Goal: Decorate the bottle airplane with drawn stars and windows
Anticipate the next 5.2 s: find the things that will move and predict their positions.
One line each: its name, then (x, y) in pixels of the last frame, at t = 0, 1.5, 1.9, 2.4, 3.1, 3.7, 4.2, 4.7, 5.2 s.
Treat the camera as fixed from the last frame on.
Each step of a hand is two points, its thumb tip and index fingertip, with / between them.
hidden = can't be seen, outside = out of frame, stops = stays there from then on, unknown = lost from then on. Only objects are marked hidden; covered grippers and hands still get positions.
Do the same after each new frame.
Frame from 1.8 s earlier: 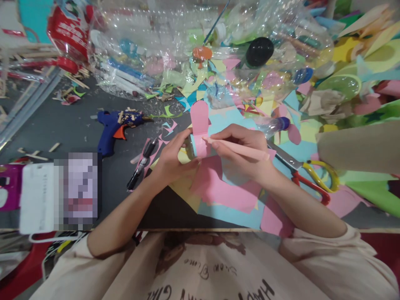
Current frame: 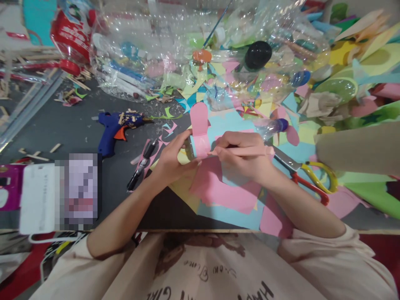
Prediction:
peach-pink marker: (244, 151) (241, 148) (234, 151) (235, 151) (236, 151) (235, 156) (235, 154) (238, 152) (240, 151)
right hand: (217, 149)/(228, 162) (210, 143)/(214, 153) (205, 150)/(204, 155) (207, 148)/(207, 156) (209, 146)/(211, 156) (210, 152)/(210, 162) (210, 150)/(210, 161) (211, 147)/(211, 157) (212, 147)/(215, 157)

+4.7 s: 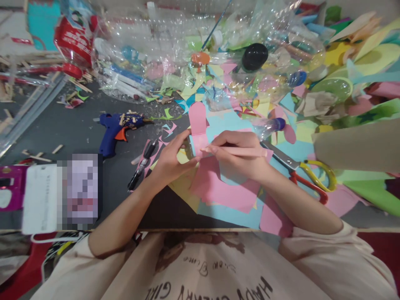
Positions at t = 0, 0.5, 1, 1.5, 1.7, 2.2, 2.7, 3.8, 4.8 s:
peach-pink marker: (236, 151) (238, 149) (239, 147) (240, 146) (241, 145) (243, 144) (243, 145) (240, 147) (244, 144)
right hand: (210, 146)/(210, 156) (211, 146)/(213, 156) (213, 144)/(217, 155) (214, 143)/(219, 154) (217, 141)/(222, 153) (217, 140)/(225, 152) (216, 141)/(223, 152) (212, 144)/(218, 157) (215, 142)/(224, 154)

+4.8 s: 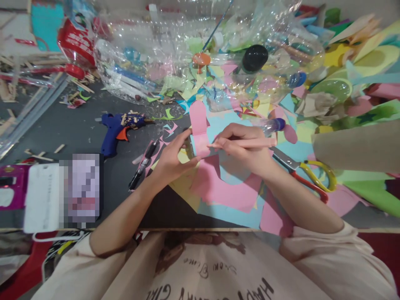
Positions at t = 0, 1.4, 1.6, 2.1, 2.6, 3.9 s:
peach-pink marker: (244, 143) (238, 157) (239, 158) (216, 160) (218, 170) (145, 166)
translucent pinkish marker cap: hidden (139, 156) (157, 161) (190, 160) (199, 170) (175, 201)
left hand: (201, 158)/(195, 130) (143, 156)/(141, 152) (165, 157)/(166, 156) (197, 163)/(199, 157) (202, 172)/(201, 170) (120, 151)/(124, 146)
right hand: (216, 142)/(224, 154) (236, 157)/(223, 151) (232, 161)/(231, 155) (230, 161)/(219, 159) (220, 175)/(209, 169) (225, 168)/(210, 164)

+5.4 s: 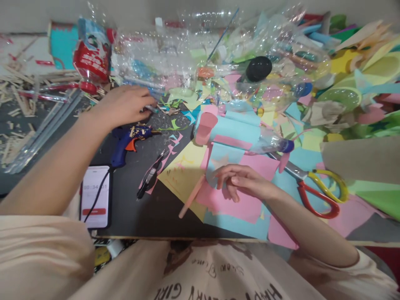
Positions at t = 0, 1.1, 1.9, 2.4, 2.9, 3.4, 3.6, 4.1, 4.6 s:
bottle airplane with paper wings: (236, 133) (236, 133) (236, 133) (236, 133) (236, 133) (231, 130) (228, 132) (222, 130) (207, 115)
white marker with teal end: hidden (243, 186) (254, 195) (285, 175) (324, 150) (295, 154) (278, 174) (249, 194) (277, 180)
clear bluish marker cap: hidden (222, 190) hidden hidden (146, 158) stops
left hand: (146, 113)/(151, 107) (219, 194)/(223, 192) (215, 208)/(232, 202) (187, 186)/(201, 166) (145, 161)/(148, 151) (180, 186)/(193, 178) (227, 214)/(235, 178) (226, 201)/(214, 162) (184, 170)/(182, 162)
right hand: (229, 180)/(216, 178) (227, 186)/(207, 179) (237, 208)/(220, 215) unknown

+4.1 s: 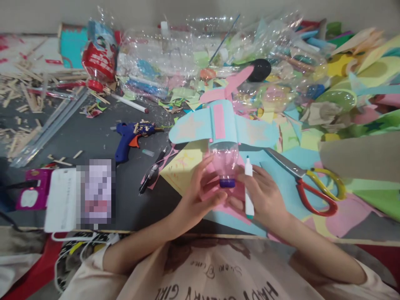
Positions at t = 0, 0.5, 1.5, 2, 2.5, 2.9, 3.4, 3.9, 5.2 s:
bottle airplane with paper wings: (223, 127) (209, 113) (217, 135) (223, 151) (222, 139) (211, 141) (197, 145) stops
white marker with teal end: (249, 188) (276, 175) (283, 133) (278, 146) (275, 146) (264, 145) (252, 138) (299, 159) (266, 171)
left hand: (227, 194)/(215, 158) (186, 165)/(184, 158) (162, 154)/(161, 145) (139, 137)/(144, 132) (194, 158)/(204, 149) (225, 172)/(232, 157) (217, 167)/(223, 152) stops
right hand: (228, 191)/(230, 185) (252, 177)/(250, 167) (257, 141)/(267, 118) (252, 155)/(262, 138) (250, 144)/(263, 131) (241, 147)/(250, 130) (230, 138)/(235, 124) (289, 151)/(266, 142) (243, 157)/(241, 159)

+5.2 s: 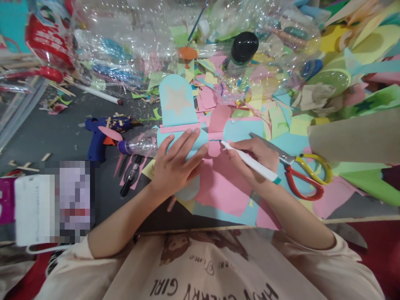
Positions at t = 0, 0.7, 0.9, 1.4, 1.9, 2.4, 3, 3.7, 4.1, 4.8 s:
white marker with teal end: (252, 163) (253, 164) (256, 164) (254, 164) (243, 170) (249, 158) (246, 163) (254, 169) (245, 157) (250, 169)
right hand: (227, 150)/(226, 152) (229, 152)/(229, 153) (234, 150)/(233, 153) (231, 150)/(230, 152) (221, 157)/(220, 160) (227, 150)/(226, 147) (222, 152)/(220, 153) (225, 156)/(223, 158) (224, 149)/(222, 146) (228, 152)/(229, 163)

